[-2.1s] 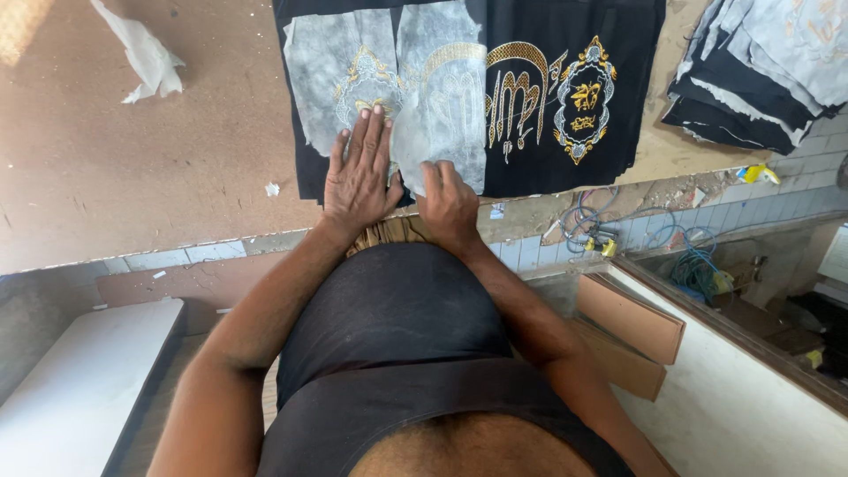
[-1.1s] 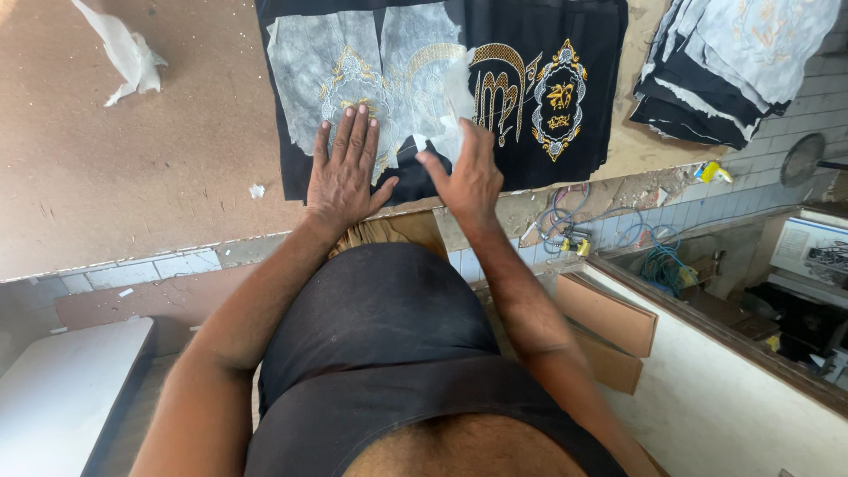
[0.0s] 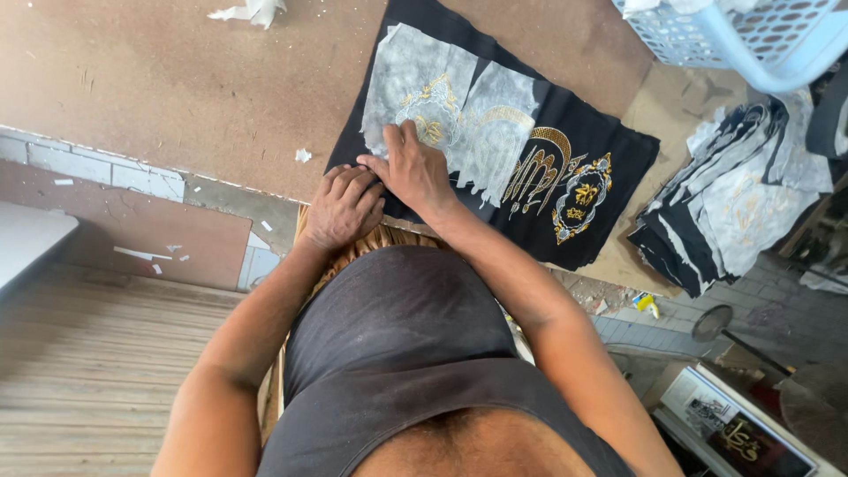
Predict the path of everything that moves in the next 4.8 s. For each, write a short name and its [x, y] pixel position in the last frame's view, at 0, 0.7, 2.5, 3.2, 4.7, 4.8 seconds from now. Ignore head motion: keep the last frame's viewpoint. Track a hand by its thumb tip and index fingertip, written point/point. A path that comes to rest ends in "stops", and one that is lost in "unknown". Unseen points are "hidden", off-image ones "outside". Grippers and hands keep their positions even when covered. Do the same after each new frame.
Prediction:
black cloth stack with gold calligraphy embroidery: [490, 139] [490, 139] [490, 139] [490, 139] [514, 143] [516, 145]
torn white backing paper: [387, 133] [420, 37] hidden hidden hidden hidden
left hand: [382, 203]/[380, 183] [417, 151]/[400, 121] [437, 123]/[388, 67] [441, 136]/[387, 79] [482, 140]/[467, 151] [487, 131]/[482, 147]
right hand: [364, 159]/[392, 139] [408, 57]/[430, 57] unknown

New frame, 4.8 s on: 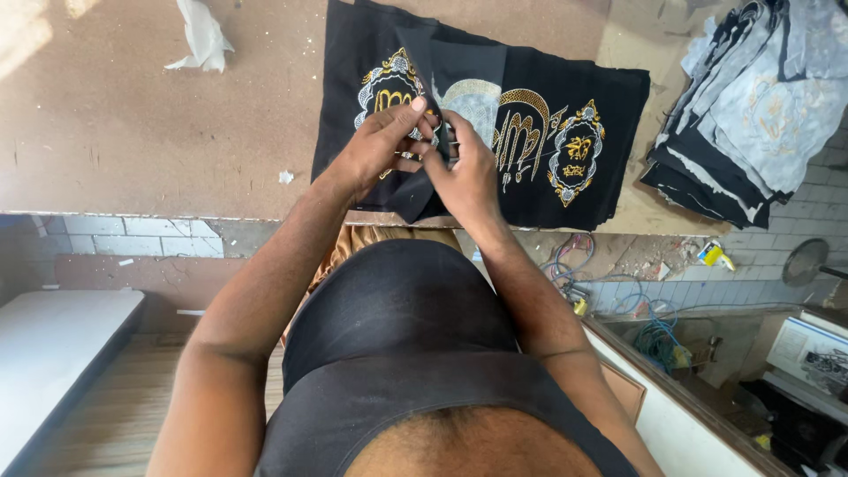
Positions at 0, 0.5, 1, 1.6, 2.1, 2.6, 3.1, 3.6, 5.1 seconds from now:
black cloth stack with gold calligraphy embroidery: [477, 122] [481, 129] [478, 135] [500, 140] [448, 111] [411, 97] outside outside outside
black cloth stack with white backing marked 25: [753, 109] [753, 109] [753, 109] [753, 109] [753, 109] [753, 109] [753, 109] [753, 109] [755, 82]
left hand: [416, 108]/[422, 126] [424, 166]/[417, 127] [461, 171]/[438, 116] [385, 122]/[343, 100] [366, 111]/[350, 111] [373, 96]/[348, 65] outside [234, 61]/[179, 19] [369, 206]/[341, 188]
right hand: [427, 149]/[446, 113] [620, 161]/[612, 154] [616, 170]/[621, 166] [607, 184]/[617, 181] [449, 163]/[484, 92] [483, 152]/[524, 133] [487, 167]/[536, 152] [467, 162]/[516, 138] [802, 54]/[817, 39]

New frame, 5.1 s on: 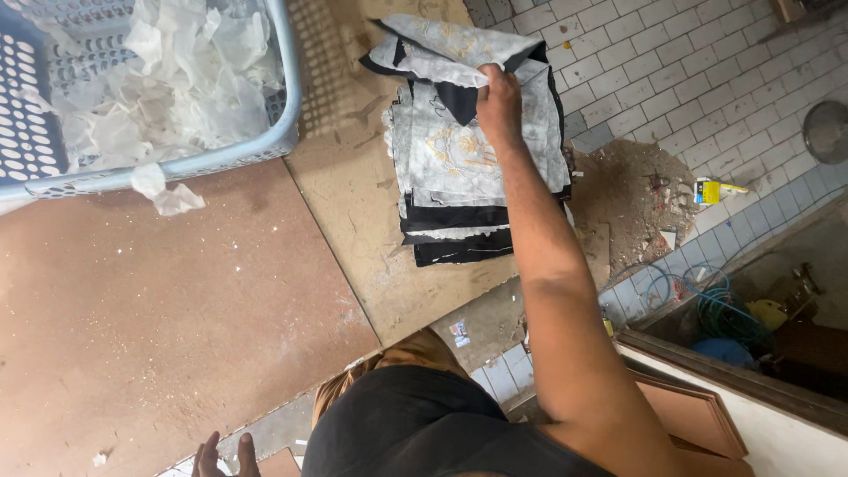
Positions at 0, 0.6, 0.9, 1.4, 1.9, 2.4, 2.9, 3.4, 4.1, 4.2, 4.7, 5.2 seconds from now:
black cloth stack with white backing marked 25: [474, 126] [478, 161] [478, 157] [476, 160] [458, 174] [393, 233] [206, 375] [218, 344] [209, 354] [206, 355] [211, 350] [211, 361]
left hand: [241, 431]/[210, 434] [240, 394]/[212, 382] [247, 373]/[224, 362] [244, 464]/[227, 464] [226, 476]/[210, 475] [198, 437]/[183, 424] [191, 435]/[181, 386] [206, 412]/[210, 387] [211, 421]/[210, 385] [206, 421]/[209, 385] [201, 421]/[207, 386] [214, 411]/[214, 384]
right hand: [486, 85]/[483, 71] [524, 216]/[525, 213] [499, 175]/[516, 169] [481, 111]/[498, 77] [482, 162]/[499, 118] [437, 233]/[440, 198] [226, 393]/[227, 345] [224, 407]/[212, 380] [211, 436]/[196, 410] [209, 441]/[196, 410] [218, 384]/[230, 381] [220, 426]/[211, 422]

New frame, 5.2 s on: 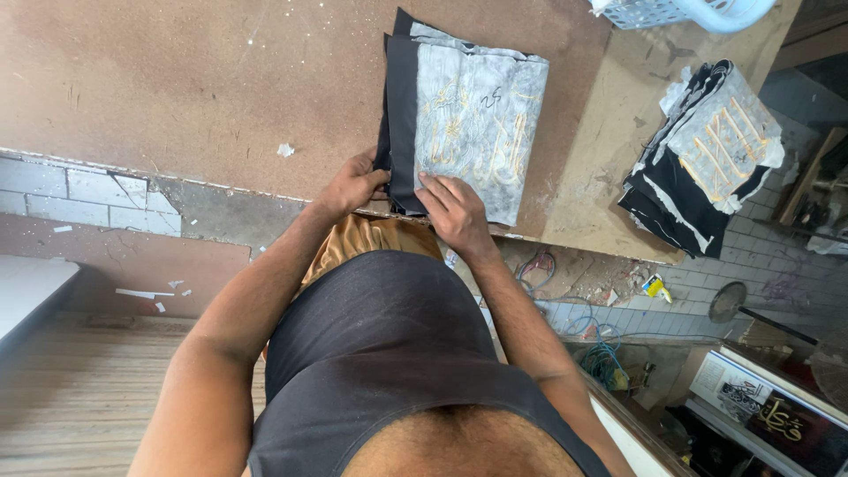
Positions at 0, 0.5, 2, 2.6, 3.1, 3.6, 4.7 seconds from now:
left hand: [388, 172]/[395, 145] [378, 169]/[389, 142] [390, 193]/[385, 142] [390, 186]/[394, 175] [386, 173]/[382, 134] [388, 163]/[386, 147] [419, 134]/[400, 123]
right hand: [423, 198]/[422, 186] [452, 173]/[446, 168] [473, 144]/[465, 140] [408, 169]/[420, 151] [483, 143]/[487, 123] [438, 183]/[432, 179] [530, 132]/[534, 134]

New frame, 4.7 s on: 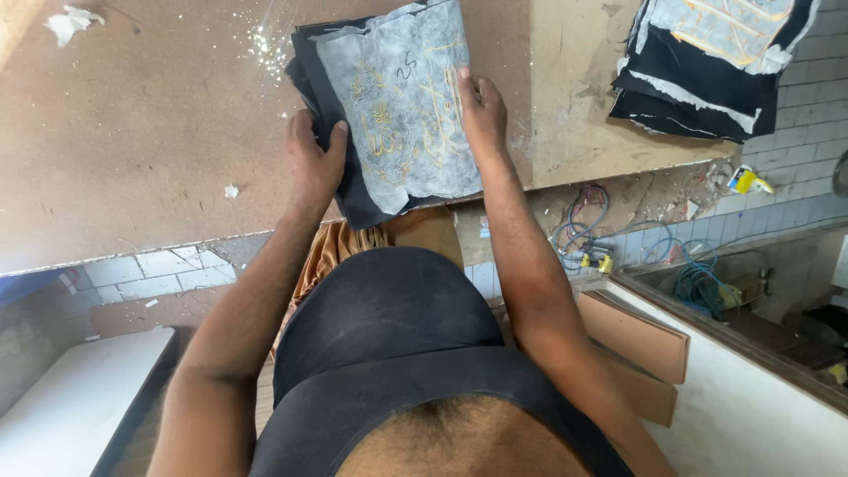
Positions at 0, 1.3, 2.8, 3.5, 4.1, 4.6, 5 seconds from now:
black cloth stack with white backing marked 25: [391, 113] [404, 77] stops
torn white backing paper: [417, 196] [417, 196] [443, 166] [503, 144] [521, 210] [471, 157] [405, 143]
left hand: [341, 126]/[320, 122] [398, 152]/[378, 103] [416, 157]/[376, 98] [410, 154]/[371, 98] [385, 161]/[332, 108] [383, 149]/[324, 106] [396, 147]/[335, 100]
right hand: [458, 76]/[471, 74] [420, 143]/[439, 108] [465, 159]/[484, 121] [528, 152]/[534, 126] [557, 221]/[534, 197] [450, 114]/[458, 128] [365, 129]/[375, 113]

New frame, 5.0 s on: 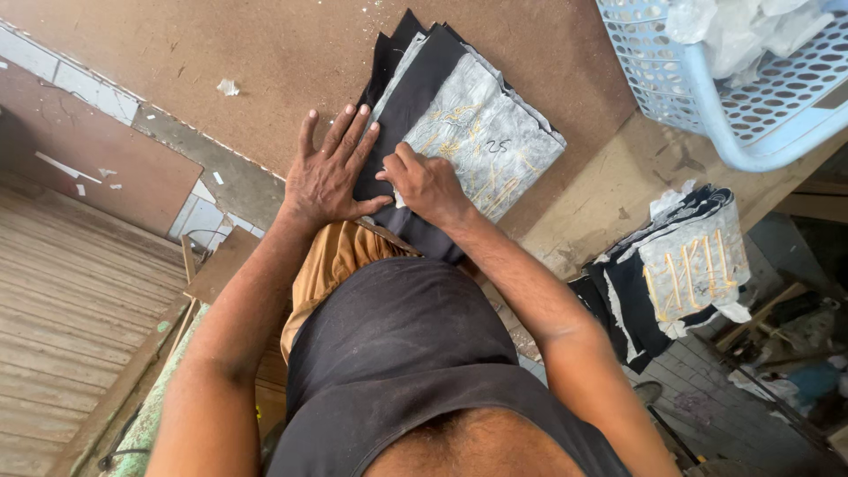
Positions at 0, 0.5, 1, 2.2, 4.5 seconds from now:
torn white backing paper: [400, 199] [441, 125] [475, 85] [503, 129] hidden
left hand: [392, 209]/[375, 128] [426, 182]/[385, 112] [438, 195]/[397, 106] [474, 184]/[470, 84] [486, 179]/[472, 77]
right hand: [379, 169]/[398, 165] [426, 137]/[431, 111] [456, 98]/[463, 100] [476, 136]/[498, 108] unknown

